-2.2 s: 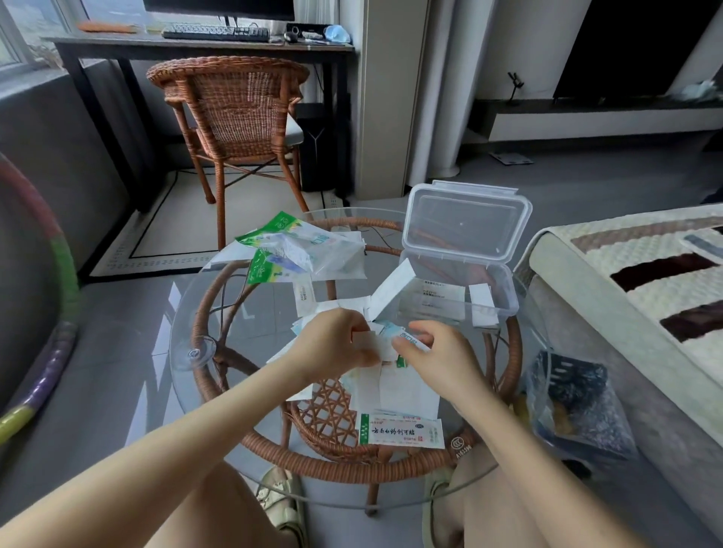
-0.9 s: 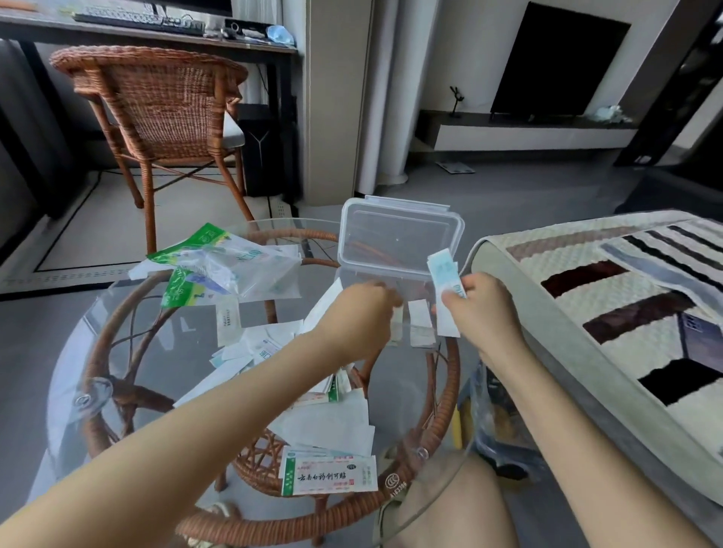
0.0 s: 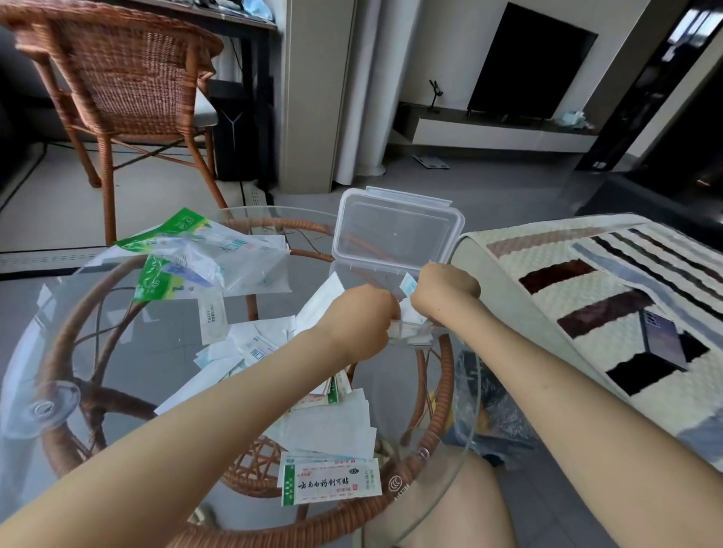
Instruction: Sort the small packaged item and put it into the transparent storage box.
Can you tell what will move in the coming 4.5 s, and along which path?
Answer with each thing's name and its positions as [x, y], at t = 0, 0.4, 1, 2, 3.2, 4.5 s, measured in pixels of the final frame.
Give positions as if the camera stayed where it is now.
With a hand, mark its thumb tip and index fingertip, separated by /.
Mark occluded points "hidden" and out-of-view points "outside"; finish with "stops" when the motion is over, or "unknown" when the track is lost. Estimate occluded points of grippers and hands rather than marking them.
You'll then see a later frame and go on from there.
blue and white bandage strips: [410, 296] [420, 298] [410, 309] [421, 313] hidden [419, 310]
left hand: [368, 317]/[385, 327] [384, 326]/[399, 318] [391, 320]/[391, 326] [392, 310]/[399, 312] [418, 310]/[406, 298] [302, 336]/[310, 318]
right hand: [430, 295]/[429, 287] [436, 290]/[438, 289] [423, 314]/[435, 308] [451, 294]/[443, 281] [438, 317]/[442, 322] [360, 381]/[362, 363]

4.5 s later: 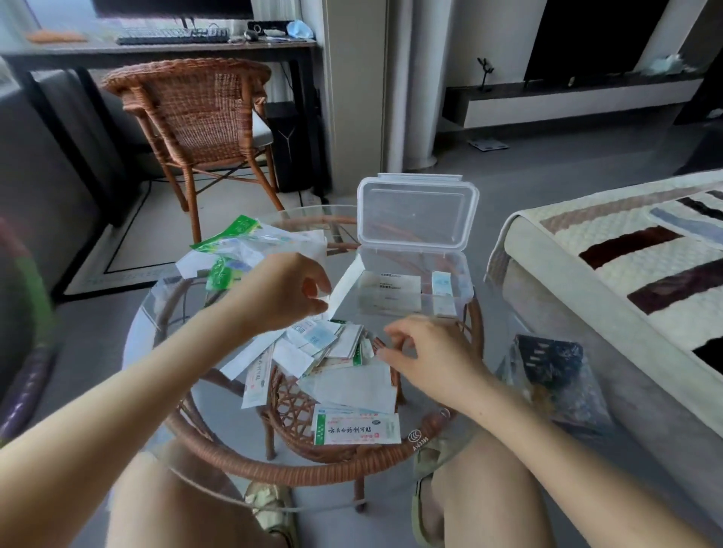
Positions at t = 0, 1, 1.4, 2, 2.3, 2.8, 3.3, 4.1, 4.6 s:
wide white bandage packet: [352, 385] [345, 325] [375, 278] [381, 278] stops
small light blue bandage: hidden hidden hidden hidden [337, 285] [345, 257] [408, 252] [438, 283] [438, 283]
left hand: [323, 307]/[331, 292] [273, 349]/[301, 300] [352, 273]/[356, 285] [365, 276]/[367, 245] [342, 308]/[336, 258] [332, 244]/[334, 249] [318, 255]/[328, 255] [272, 321]/[261, 297] [244, 285]/[245, 301]
right hand: [375, 344]/[381, 331] [372, 311]/[368, 319] [395, 281]/[389, 267] [400, 277]/[412, 281] [388, 260]/[403, 259] [357, 239]/[354, 242] [420, 244]/[418, 252] [327, 302]/[323, 298] [310, 370]/[308, 334]

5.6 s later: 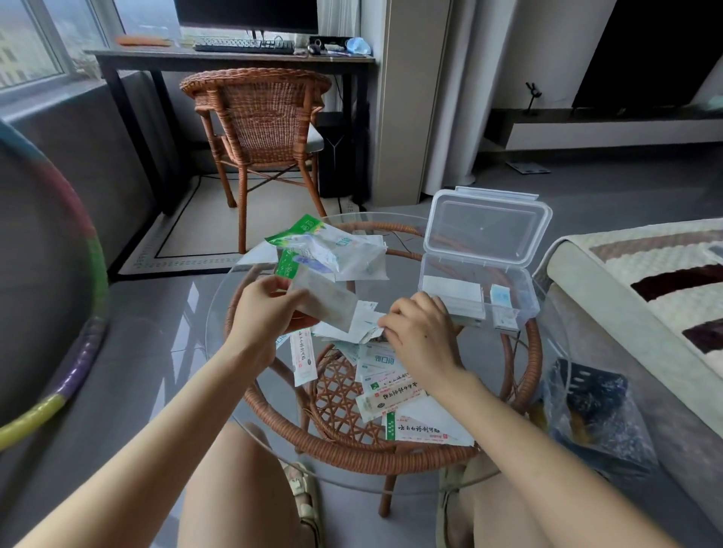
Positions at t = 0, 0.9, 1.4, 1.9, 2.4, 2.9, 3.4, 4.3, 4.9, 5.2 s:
blue printed double bandage packet: [364, 322] [406, 302] [464, 315] [533, 349] [532, 263] [491, 254] [460, 276] [467, 276] stops
left hand: [311, 293]/[309, 287] [349, 316]/[345, 311] [434, 321]/[432, 310] [480, 338]/[490, 329] [467, 274]/[473, 270] [395, 257]/[420, 249] [422, 278]/[427, 272] [386, 298]/[372, 308] [361, 341]/[353, 346] [401, 298]/[397, 307]
right hand: [394, 335]/[386, 333] [430, 324]/[427, 321] [468, 329]/[468, 312] [515, 356]/[513, 352] [528, 260]/[513, 261] [495, 269]/[493, 249] [471, 276]/[456, 271] [411, 333]/[426, 345] [421, 306]/[430, 301] [436, 300]/[446, 295]

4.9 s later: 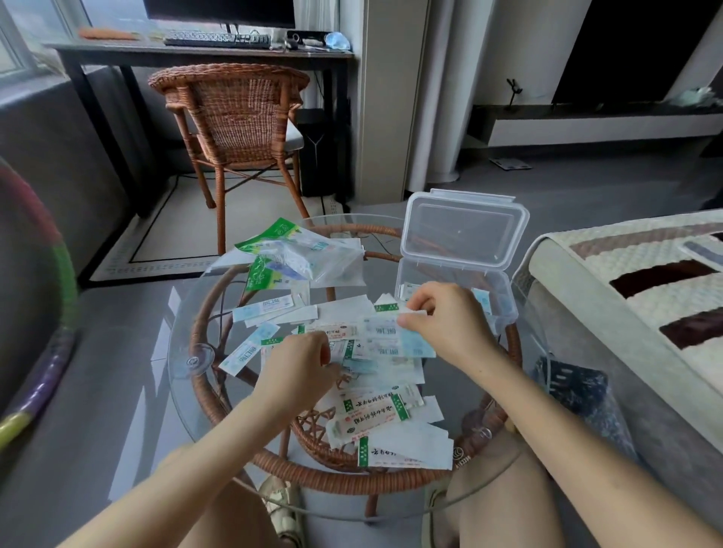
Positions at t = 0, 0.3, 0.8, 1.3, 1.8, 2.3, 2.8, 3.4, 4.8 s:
blue printed double bandage packet: [395, 336] [397, 322] [394, 341] [414, 330] [434, 298] stops
green-ended bandage strips: hidden hidden [372, 372] [372, 372] [372, 372] [372, 372] [401, 352] [405, 360] [486, 370]
left hand: [335, 354]/[326, 360] [373, 310]/[370, 319] [366, 316]/[369, 326] [391, 317]/[388, 321] [401, 281]/[401, 281] [359, 322]/[364, 317] [384, 417]/[378, 370] [378, 408]/[369, 391] [471, 352]/[480, 338]
right hand: [396, 316]/[405, 311] [411, 310]/[420, 305] [402, 336]/[404, 323] [427, 323]/[424, 315] [446, 295]/[467, 286] [397, 321]/[424, 344] [395, 347]/[413, 364] [408, 366]/[421, 363] [484, 379]/[476, 356]

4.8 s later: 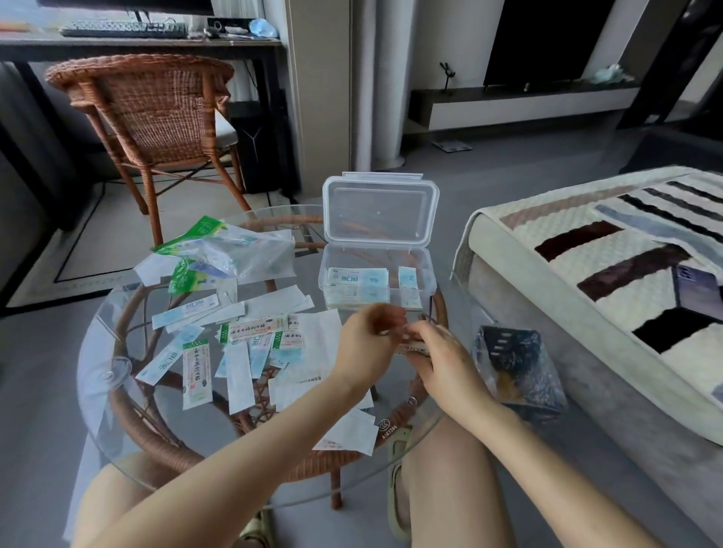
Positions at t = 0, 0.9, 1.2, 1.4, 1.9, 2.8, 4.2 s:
green-ended bandage strips: [413, 342] [388, 264] [353, 260] [348, 269] hidden hidden hidden
white bandage strips: [350, 431] [350, 431] [350, 431] [350, 431] [350, 431] [330, 413] [346, 369]
left hand: [394, 327]/[401, 313] [341, 266]/[351, 256] [322, 267]/[328, 269] [323, 269]/[328, 270] [324, 265]/[330, 267] [283, 396]/[292, 369] [335, 360]/[346, 345]
right hand: [411, 351]/[402, 330] [412, 265]/[413, 265] [386, 247]/[374, 256] [376, 250]/[362, 254] [378, 240]/[361, 253] [312, 434]/[319, 372] [364, 359]/[359, 369]

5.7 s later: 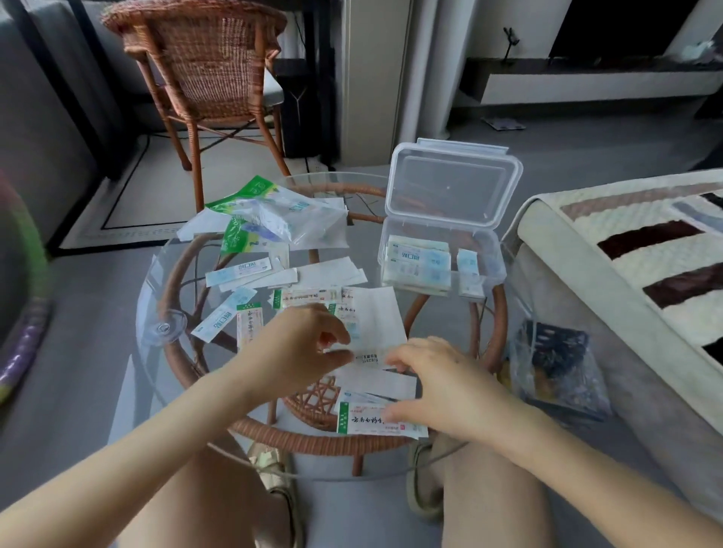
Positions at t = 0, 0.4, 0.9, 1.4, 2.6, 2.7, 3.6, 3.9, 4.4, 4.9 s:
green and white bandage packets: [382, 418] [368, 416] [372, 369] [390, 369] [424, 224] [428, 226] [412, 244] [419, 243] [424, 241] [424, 241]
left hand: [355, 349]/[357, 337] [368, 401]/[369, 326] [362, 383]/[361, 334] [375, 359]/[387, 339] [389, 237]/[407, 228] [401, 237]/[407, 239] [393, 236]/[406, 236] [398, 236]/[406, 242] [351, 226]/[374, 225] [297, 324]/[290, 313]
right hand: [373, 411]/[374, 356] [370, 423]/[376, 388] [378, 379]/[373, 325] [416, 379]/[389, 352] [451, 215]/[446, 221] [456, 226]/[448, 230] [449, 235]/[441, 246] [460, 239]/[439, 247] [428, 269]/[428, 271] [394, 330]/[401, 334]

